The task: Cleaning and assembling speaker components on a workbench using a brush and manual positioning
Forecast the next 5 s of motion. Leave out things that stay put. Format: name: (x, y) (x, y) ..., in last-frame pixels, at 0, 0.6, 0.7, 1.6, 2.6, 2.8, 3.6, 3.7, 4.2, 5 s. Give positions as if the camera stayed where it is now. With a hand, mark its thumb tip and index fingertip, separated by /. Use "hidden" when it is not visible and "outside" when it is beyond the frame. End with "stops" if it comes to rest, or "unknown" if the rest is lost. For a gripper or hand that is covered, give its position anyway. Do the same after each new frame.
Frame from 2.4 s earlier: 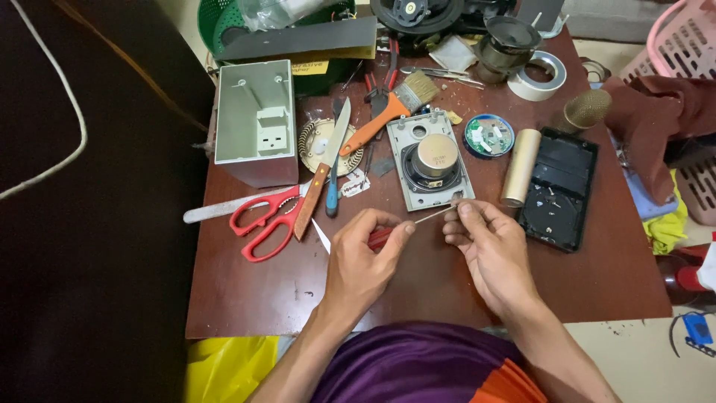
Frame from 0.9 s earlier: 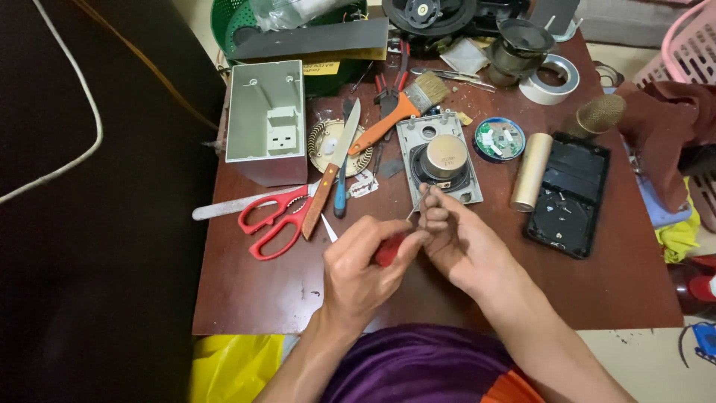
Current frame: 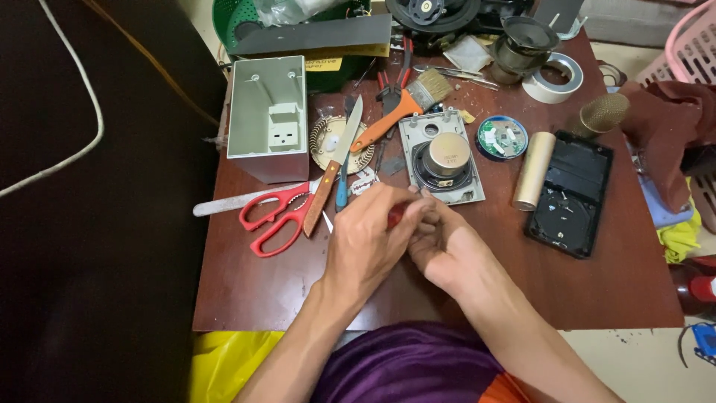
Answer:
red-handled screwdriver: (397, 214) (413, 156) (409, 140) (409, 129) (408, 130) (453, 127) (400, 134) (398, 128) (423, 133) (421, 124)
left hand: (423, 202)/(416, 200) (440, 159)/(421, 151) (435, 149)/(422, 138) (418, 146)/(432, 146) (420, 142)/(423, 129) (453, 145)/(450, 122) (428, 139)/(397, 138) (418, 140)/(399, 136) (428, 148)/(434, 151) (440, 132)/(421, 126)
right hand: (424, 192)/(413, 189) (449, 205)/(436, 206) (451, 206)/(440, 206) (464, 186)/(455, 188) (458, 170)/(459, 153) (452, 163)/(447, 150) (439, 170)/(437, 152) (448, 166)/(437, 152) (427, 174)/(421, 162) (416, 167)/(432, 175)

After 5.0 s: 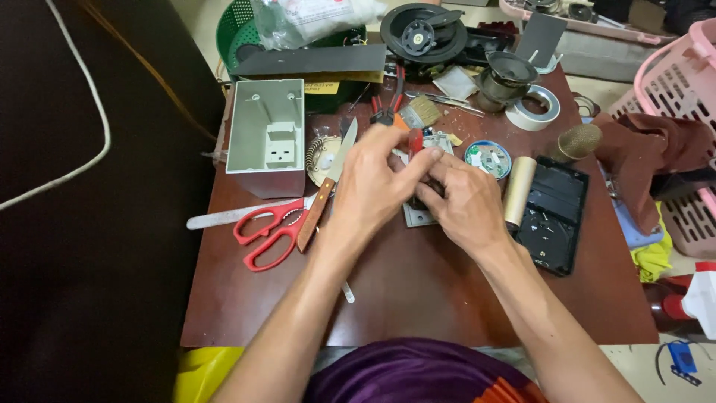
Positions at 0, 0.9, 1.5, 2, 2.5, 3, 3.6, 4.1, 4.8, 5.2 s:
red-handled screwdriver: (415, 144) (412, 162) (388, 162) (403, 162) (368, 191) (384, 217) (390, 215) (411, 214) (422, 207) (423, 207)
grey panel with speaker driver: (427, 182) (430, 183) (433, 180) (435, 181) (430, 179) (431, 172) (432, 166) stops
left hand: (433, 152)/(415, 146) (424, 165)/(427, 164) (415, 161)/(393, 181) (423, 168)/(411, 177) (385, 193)/(371, 194) (379, 214)/(369, 241) (384, 224)/(372, 221) (402, 220)/(390, 225) (402, 233)/(409, 219) (406, 221)/(415, 210)
right hand: (409, 183)/(425, 191) (415, 194)/(432, 184) (432, 194)/(452, 151) (433, 196)/(453, 151) (416, 220)/(467, 175) (425, 211)/(460, 153) (434, 205)/(465, 164) (451, 198)/(467, 175) stops

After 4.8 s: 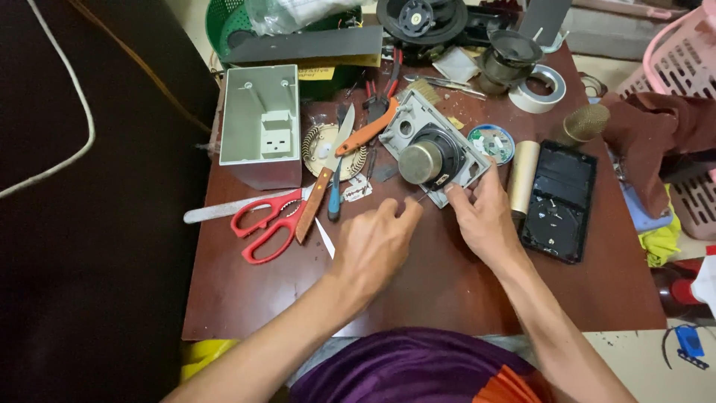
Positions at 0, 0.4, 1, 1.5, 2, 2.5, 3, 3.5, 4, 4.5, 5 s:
red-handled screwdriver: (422, 198) (422, 198) (423, 196) (425, 193) (427, 193) (415, 201) (422, 197) (425, 194) (424, 199) (439, 181) (435, 178)
left hand: (400, 226)/(408, 210) (405, 213)/(414, 201) (405, 223)/(409, 210) (406, 219)/(415, 205) (408, 212)/(422, 199) (407, 200)/(414, 200) (415, 202)/(421, 204) (410, 214)/(410, 207) (417, 209)/(425, 205) (427, 189)/(439, 181) (419, 191)/(431, 184)

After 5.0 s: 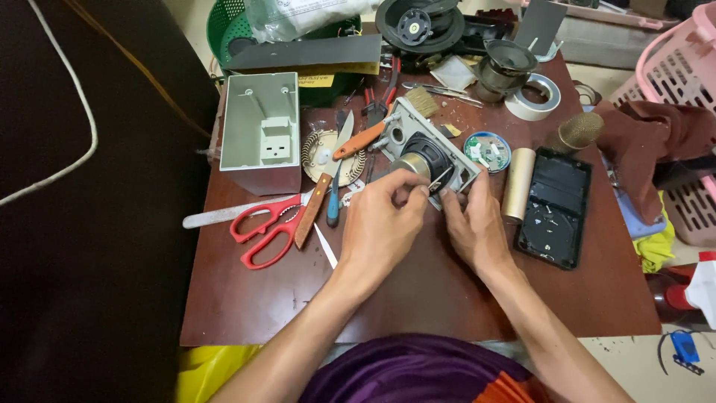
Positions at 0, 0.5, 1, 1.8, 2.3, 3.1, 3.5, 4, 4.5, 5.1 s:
red-handled screwdriver: (434, 182) (440, 182) (442, 179) (446, 176) (421, 200) (417, 201) (420, 199) (420, 197) (378, 191) (403, 182)
left hand: (418, 195)/(430, 188) (426, 198)/(429, 193) (427, 197)/(430, 191) (438, 184)/(419, 197) (410, 212)/(414, 215) (404, 204)/(401, 217) (408, 209)/(401, 219) (413, 209)/(401, 219) (375, 202)/(387, 198) (389, 197)/(404, 188)
right hand: (448, 194)/(461, 170) (449, 195)/(461, 173) (451, 194)/(461, 173) (451, 194)/(465, 175) (455, 182)/(471, 152) (451, 190)/(468, 164) (451, 189)/(466, 167) (450, 191)/(466, 165) (470, 179)/(485, 159) (473, 174)/(488, 153)

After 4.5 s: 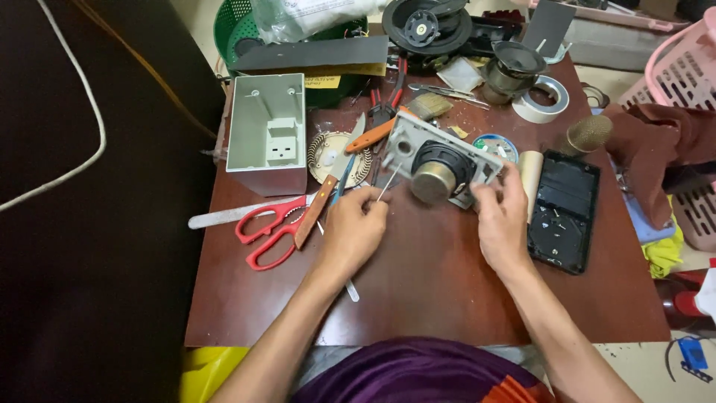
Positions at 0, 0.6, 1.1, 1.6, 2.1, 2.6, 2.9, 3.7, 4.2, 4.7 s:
red-handled screwdriver: (383, 193) (408, 183) (408, 184) (409, 175) (404, 185) (405, 184) (403, 185) (401, 167) stops
left hand: (380, 203)/(391, 199) (394, 198)/(409, 189) (392, 201)/(405, 191) (394, 194)/(405, 181) (389, 200)/(402, 192) (390, 207)/(400, 198) (390, 207)/(397, 200) (390, 175)/(406, 162) stops

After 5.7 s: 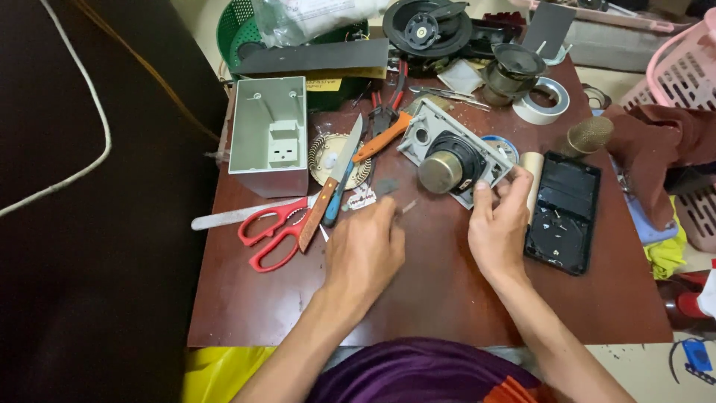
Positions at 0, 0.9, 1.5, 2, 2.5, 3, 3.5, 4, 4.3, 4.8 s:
orange-handled paintbrush: (392, 131) (392, 131) (397, 109) (418, 172) (472, 224) (389, 148) (405, 171) (428, 201) (407, 194) (432, 213)
red-handled scissors: (280, 231) (271, 253) (292, 248) stops
wooden-handled knife: (332, 181) (345, 183) (333, 204) stops
blue-handled tool: (339, 194) (354, 181) hidden hidden (383, 221) stops
flat metal file: (229, 217) (244, 216) (254, 218) stops
left hand: (391, 227)/(393, 222) (345, 216)/(336, 194) (369, 154)/(364, 149) (427, 196)/(416, 184) (461, 242)/(466, 222) (376, 166)/(383, 157) (396, 188)/(400, 177) (428, 234)/(428, 219) (392, 201)/(397, 195) (427, 236)/(429, 222)
right hand: (487, 186)/(503, 169) (488, 183)/(499, 171) (488, 183)/(499, 172) (487, 184)/(499, 173) (472, 195)/(495, 174) (475, 184)/(487, 169) (484, 179)/(496, 169) (491, 176)/(503, 167) (496, 178)/(520, 151) (496, 176)/(516, 148)

